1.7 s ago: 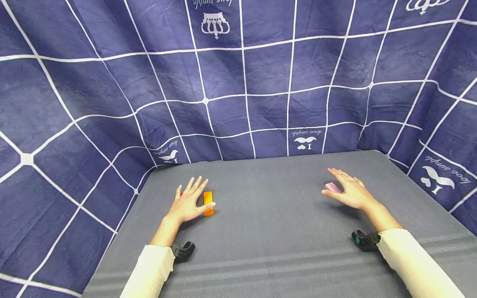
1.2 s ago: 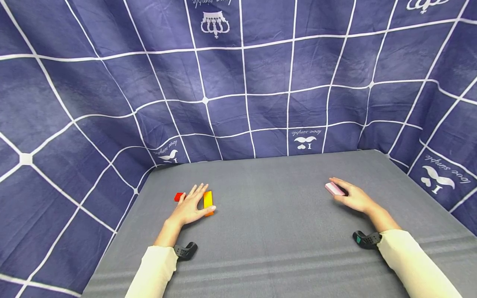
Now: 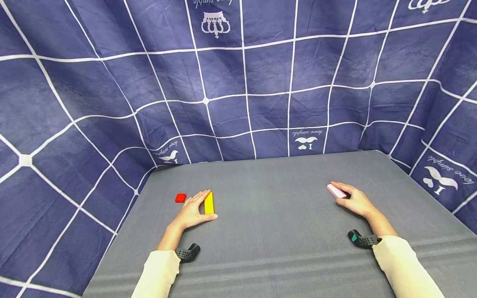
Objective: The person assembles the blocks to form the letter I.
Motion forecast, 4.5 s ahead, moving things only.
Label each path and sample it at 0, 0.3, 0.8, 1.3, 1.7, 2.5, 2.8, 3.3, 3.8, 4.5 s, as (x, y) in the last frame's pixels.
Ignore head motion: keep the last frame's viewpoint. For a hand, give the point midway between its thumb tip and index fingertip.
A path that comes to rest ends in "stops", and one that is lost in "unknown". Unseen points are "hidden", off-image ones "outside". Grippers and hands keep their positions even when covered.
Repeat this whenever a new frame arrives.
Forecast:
yellow rectangular block: (209, 204) (209, 203) (209, 204) (209, 203) (212, 200) (228, 196) (232, 195) (240, 195) (248, 194) (257, 197)
left hand: (209, 205) (209, 205) (209, 205) (209, 204) (212, 202) (228, 198) (232, 197) (241, 195) (249, 196) (259, 199)

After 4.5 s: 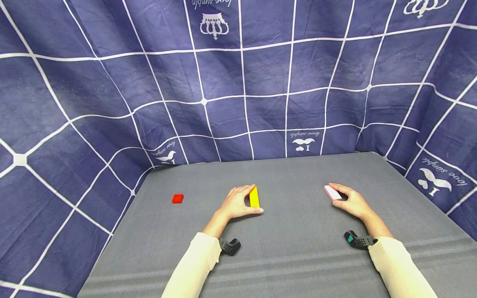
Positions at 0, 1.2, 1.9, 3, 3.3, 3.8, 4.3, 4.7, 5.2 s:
yellow rectangular block: (254, 198) (262, 202) stops
pale pink rectangular block: (332, 193) (333, 193) (330, 193) (315, 192) (307, 194) (296, 199) (285, 206) (278, 212) (268, 223)
right hand: (332, 195) (333, 195) (331, 194) (316, 194) (308, 197) (296, 203) (285, 210) (276, 216) (265, 226)

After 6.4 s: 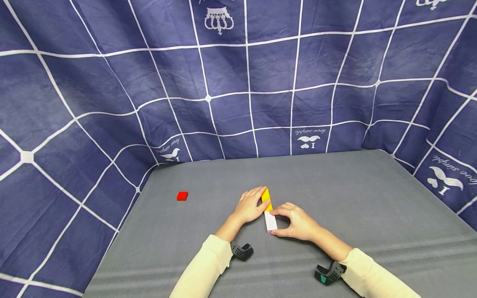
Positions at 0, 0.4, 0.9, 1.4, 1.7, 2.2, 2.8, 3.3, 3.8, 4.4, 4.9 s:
small red square block: (183, 196) (183, 196) (183, 196) (183, 196) (183, 196) (183, 196) (183, 196) (183, 196) (183, 196) (182, 195) (191, 191)
right hand: (268, 226) (270, 219) (267, 211) stops

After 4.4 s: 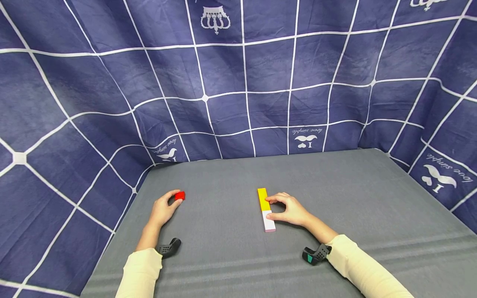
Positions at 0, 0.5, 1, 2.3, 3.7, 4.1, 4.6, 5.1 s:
small red square block: (180, 195) (189, 191) (204, 187) (236, 184) (259, 181) stops
left hand: (175, 197) (184, 193) (200, 189) (233, 186) (258, 182) stops

